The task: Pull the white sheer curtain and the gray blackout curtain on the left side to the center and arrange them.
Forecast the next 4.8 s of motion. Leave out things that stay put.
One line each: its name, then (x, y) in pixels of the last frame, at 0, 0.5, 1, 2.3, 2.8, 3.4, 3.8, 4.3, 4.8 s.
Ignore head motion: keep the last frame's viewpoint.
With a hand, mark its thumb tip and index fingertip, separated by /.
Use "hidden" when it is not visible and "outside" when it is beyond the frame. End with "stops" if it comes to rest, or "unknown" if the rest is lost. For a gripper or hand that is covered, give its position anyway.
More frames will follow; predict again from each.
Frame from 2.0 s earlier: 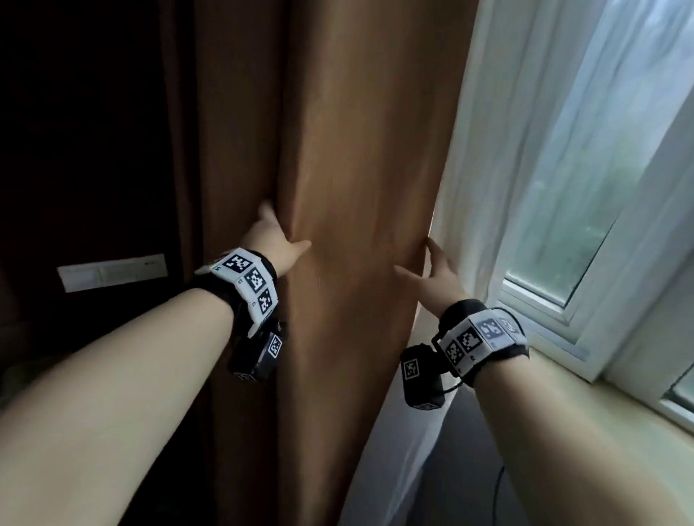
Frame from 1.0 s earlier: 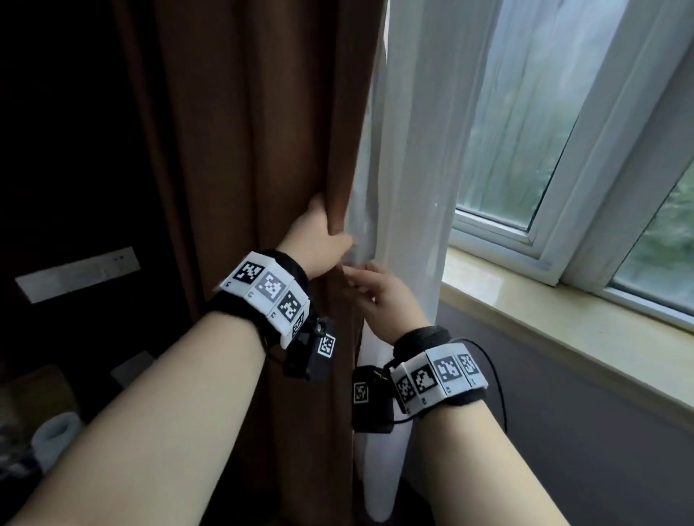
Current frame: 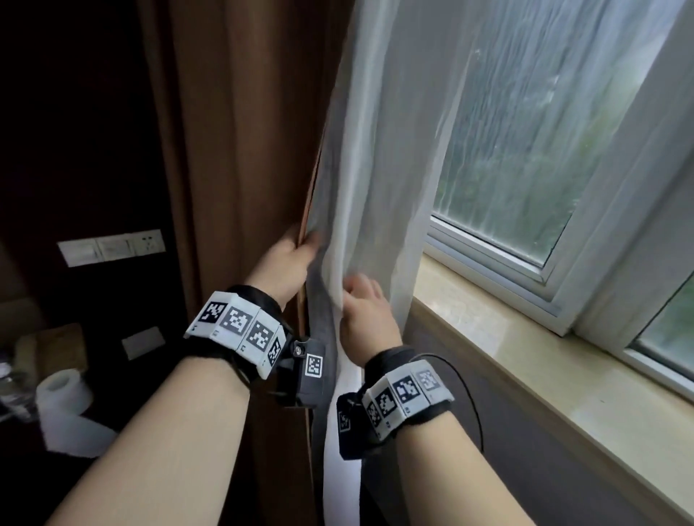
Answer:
brown curtain with gray blackout lining: (249, 206) (227, 192) (207, 185) (197, 164) (198, 164) (188, 145) (185, 151) (185, 158) (179, 153)
white sheer curtain: (369, 244) (344, 237) (313, 229) (296, 223) (284, 221) (280, 217) (278, 225) (275, 229) (265, 222)
left hand: (329, 226)/(325, 225) (306, 225)/(297, 229) (274, 214)/(266, 226) (263, 194)/(253, 200) (272, 185)/(271, 197) (260, 173)/(246, 187) (237, 167)/(221, 184) (245, 176)/(231, 199) (239, 173)/(222, 197)
right hand: (351, 312)/(328, 297) (382, 249)/(424, 235) (341, 231)/(375, 201) (342, 226)/(353, 219) (299, 246)/(277, 249) (332, 224)/(375, 207) (363, 237)/(361, 241) (318, 229)/(338, 220) (329, 222)/(333, 230)

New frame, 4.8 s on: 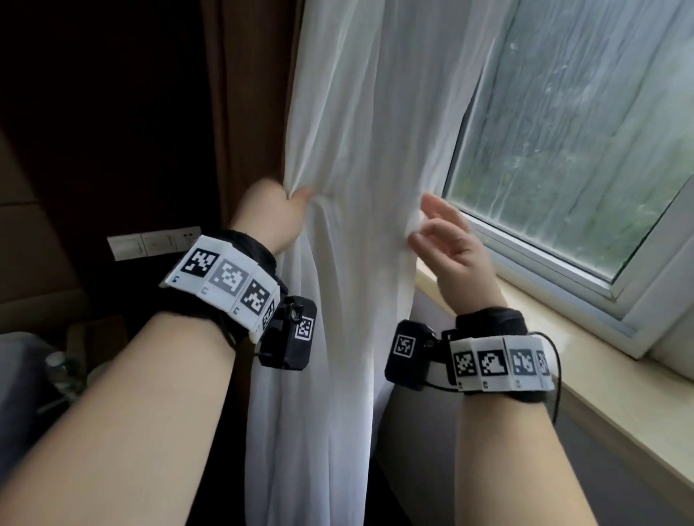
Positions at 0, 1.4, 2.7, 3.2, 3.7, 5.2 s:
brown curtain with gray blackout lining: (252, 157) (260, 169) (246, 171) (261, 172) (267, 181) (269, 186)
white sheer curtain: (347, 233) (347, 241) (336, 245) (350, 253) stops
left hand: (311, 178)/(288, 202) (325, 198)/(316, 208) (303, 200)/(286, 204) (319, 199)/(299, 205) (333, 205)/(319, 209) (337, 204)/(324, 208)
right hand: (404, 232)/(410, 242) (362, 260)/(361, 256) (412, 252)/(420, 255) (405, 262)/(412, 268) (410, 221)/(418, 217) (375, 258)/(363, 243)

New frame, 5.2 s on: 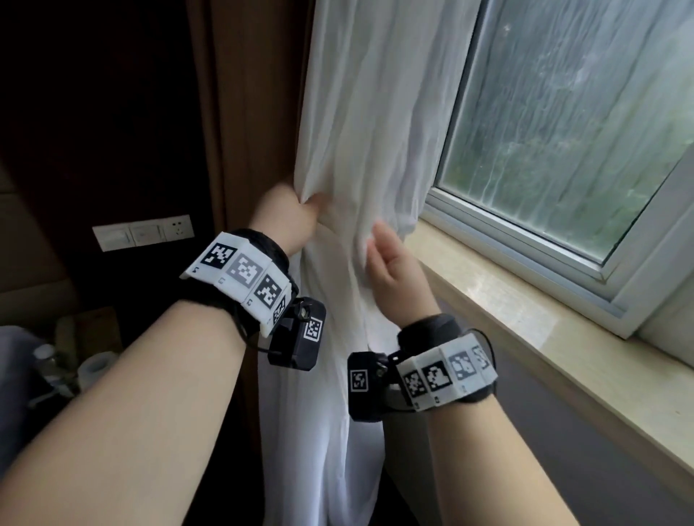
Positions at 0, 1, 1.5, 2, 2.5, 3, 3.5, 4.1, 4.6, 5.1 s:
brown curtain with gray blackout lining: (253, 168) (243, 169) (264, 183) (247, 177) (253, 183) (253, 184) (260, 180) (268, 176) (259, 168) (251, 166)
white sheer curtain: (342, 239) (341, 243) (350, 249) (339, 250) (350, 255) (343, 251) (359, 245) (362, 229) (349, 232) (340, 235)
left hand: (324, 186)/(311, 191) (292, 188)/(276, 190) (387, 190)/(349, 227) (314, 210)/(302, 204) (315, 205)/(298, 202) (322, 212)/(312, 208) (326, 205)/(315, 189) (354, 190)/(344, 204) (327, 195)/(310, 199) (313, 194)/(297, 196)
right hand: (364, 241)/(352, 226) (419, 233)/(420, 235) (333, 279)/(334, 282) (391, 254)/(397, 248) (420, 275)/(432, 286) (382, 234)/(386, 233) (436, 237)/(438, 248) (345, 273)/(351, 277) (386, 233)/(405, 222) (388, 212)/(400, 218)

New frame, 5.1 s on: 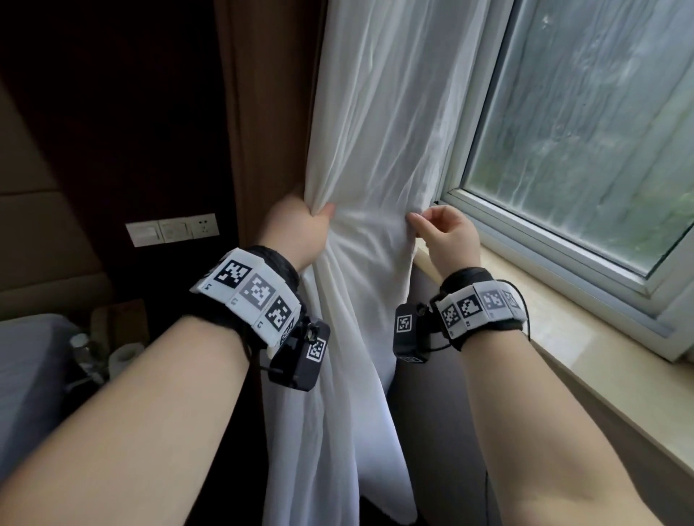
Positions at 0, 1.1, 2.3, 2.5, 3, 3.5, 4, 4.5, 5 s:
brown curtain with gray blackout lining: (269, 168) (265, 166) (192, 157) (185, 145) (258, 167) (263, 172) (239, 165) (247, 168) (250, 150)
white sheer curtain: (358, 239) (353, 236) (273, 240) (283, 230) (344, 230) (350, 242) (325, 242) stops
left hand: (330, 197)/(315, 199) (328, 195)/(308, 200) (248, 186)/(231, 194) (225, 175)/(209, 173) (317, 187)/(301, 195) (326, 214)/(303, 208) (288, 204)/(267, 204) (299, 208)/(280, 214) (316, 193)/(296, 196)
right hand: (408, 216)/(420, 223) (389, 234)/(393, 214) (274, 210)/(266, 210) (316, 195)/(317, 202) (314, 259)/(306, 264) (382, 237)/(421, 217) (381, 236)/(388, 243) (343, 263)/(357, 268) (320, 254)/(316, 251)

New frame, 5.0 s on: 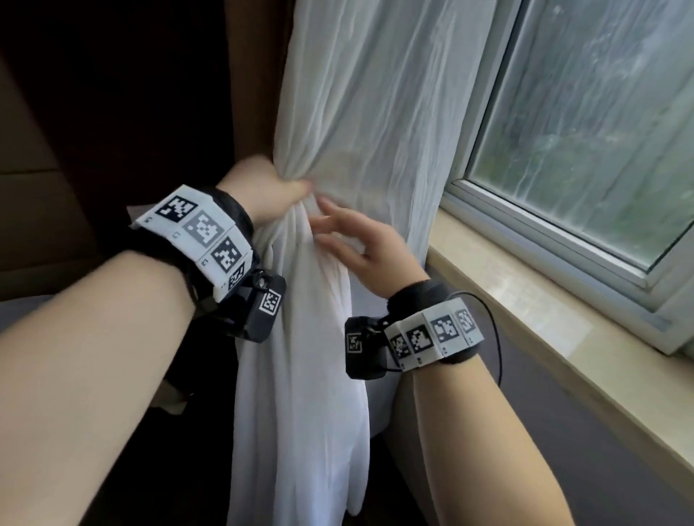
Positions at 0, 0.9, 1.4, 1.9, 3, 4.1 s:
brown curtain with gray blackout lining: (255, 130) (251, 144) (261, 148) stops
white sheer curtain: (331, 228) (335, 231) (338, 231) (348, 226) (340, 231) (355, 223)
left hand: (320, 175)/(300, 178) (296, 177)/(279, 173) (316, 172)/(301, 172) (313, 190)/(295, 186) (311, 191)/(293, 179) (313, 191)/(293, 175)
right hand: (323, 237)/(319, 234) (395, 247)/(401, 252) (344, 253)/(349, 257) (378, 220)/(390, 213) (383, 174)/(433, 152) (452, 139)/(441, 156)

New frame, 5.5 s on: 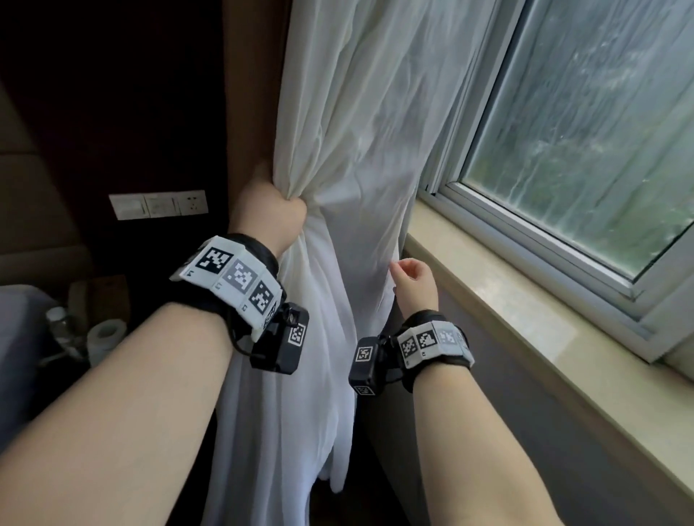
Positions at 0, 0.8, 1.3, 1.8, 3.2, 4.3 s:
brown curtain with gray blackout lining: (250, 146) (255, 156) (265, 161) (267, 147) (238, 144) (225, 124)
white sheer curtain: (331, 233) (344, 237) (343, 230) (319, 216) (275, 213) (266, 184)
left hand: (294, 192)/(278, 166) (295, 199)/(283, 167) (316, 204)/(303, 173) (332, 202)/(315, 190) (283, 197)/(279, 192) (274, 162)/(261, 151)
right hand: (387, 262)/(392, 264) (391, 245)/(394, 248) (347, 242)/(333, 245) (306, 258)/(295, 235) (368, 247)/(379, 233) (280, 235)/(263, 215)

